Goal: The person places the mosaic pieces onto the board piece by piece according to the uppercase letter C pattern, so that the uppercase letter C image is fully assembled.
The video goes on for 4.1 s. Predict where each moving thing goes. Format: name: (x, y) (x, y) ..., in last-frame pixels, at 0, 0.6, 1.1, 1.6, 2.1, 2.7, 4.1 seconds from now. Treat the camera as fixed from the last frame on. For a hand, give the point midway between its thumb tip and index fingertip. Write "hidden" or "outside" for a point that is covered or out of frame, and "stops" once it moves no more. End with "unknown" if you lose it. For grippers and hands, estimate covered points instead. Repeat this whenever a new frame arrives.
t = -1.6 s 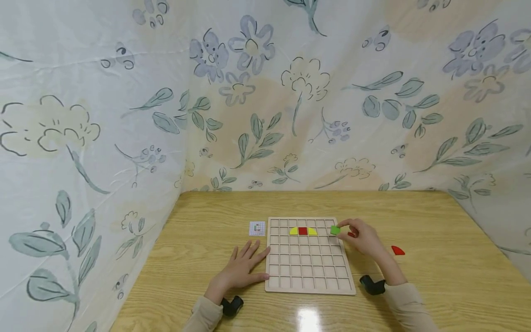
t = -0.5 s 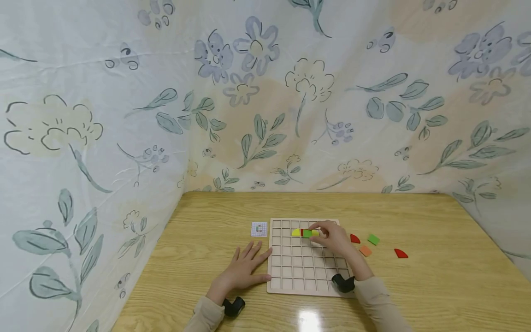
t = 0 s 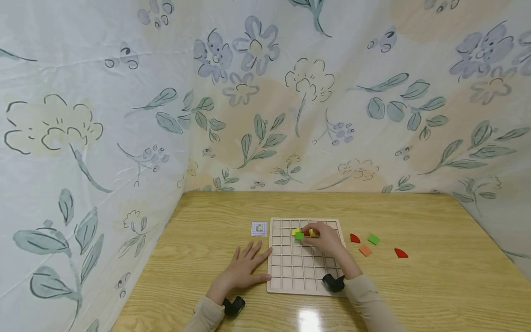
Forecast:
right hand: (303, 238) (299, 240) (299, 242) (300, 243) (309, 241) (322, 239) (378, 238)

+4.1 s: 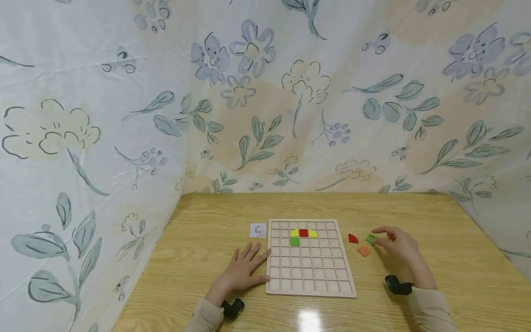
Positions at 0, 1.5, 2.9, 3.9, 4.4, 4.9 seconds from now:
green square tile: (371, 239) (365, 236) (326, 238) (301, 244) (296, 249) (294, 250)
right hand: (375, 237) (371, 237) (333, 240) (305, 246) (300, 251) (299, 253)

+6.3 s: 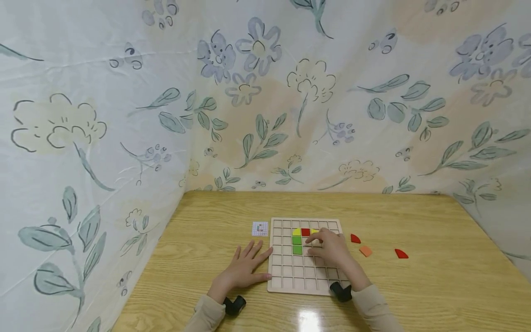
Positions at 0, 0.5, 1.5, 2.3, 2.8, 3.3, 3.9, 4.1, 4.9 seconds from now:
red quarter-circle tile: (355, 239) (355, 239) (354, 239) (349, 237) (338, 240) (326, 244) (312, 246) (306, 249) (300, 256)
right hand: (309, 249) (324, 245) (355, 240) (349, 238) (338, 241) (326, 245) (312, 249) (306, 252) (299, 259)

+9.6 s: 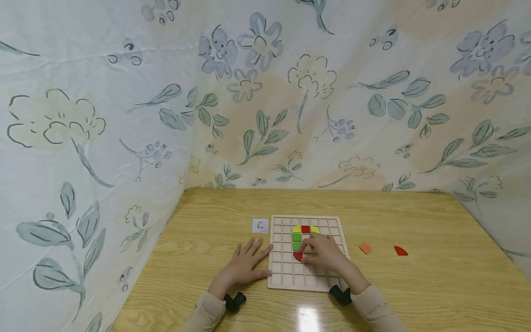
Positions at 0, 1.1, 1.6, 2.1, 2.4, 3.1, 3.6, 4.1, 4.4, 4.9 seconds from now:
orange square tile: (365, 248) (365, 248) (365, 248) (365, 246) (365, 247) (363, 248) (356, 244) (341, 246) (334, 247) (323, 250)
right hand: (303, 259) (330, 251) (348, 248) (362, 249) (368, 249) (367, 249) (359, 246) (344, 248) (337, 249) (325, 253)

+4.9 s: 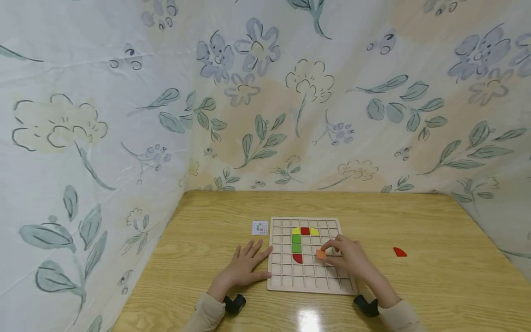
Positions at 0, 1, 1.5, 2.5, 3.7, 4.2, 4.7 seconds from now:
orange square tile: (321, 255) (307, 262) stops
right hand: (324, 258) (310, 265) (309, 266) (332, 255) (379, 253) (392, 256) (402, 258)

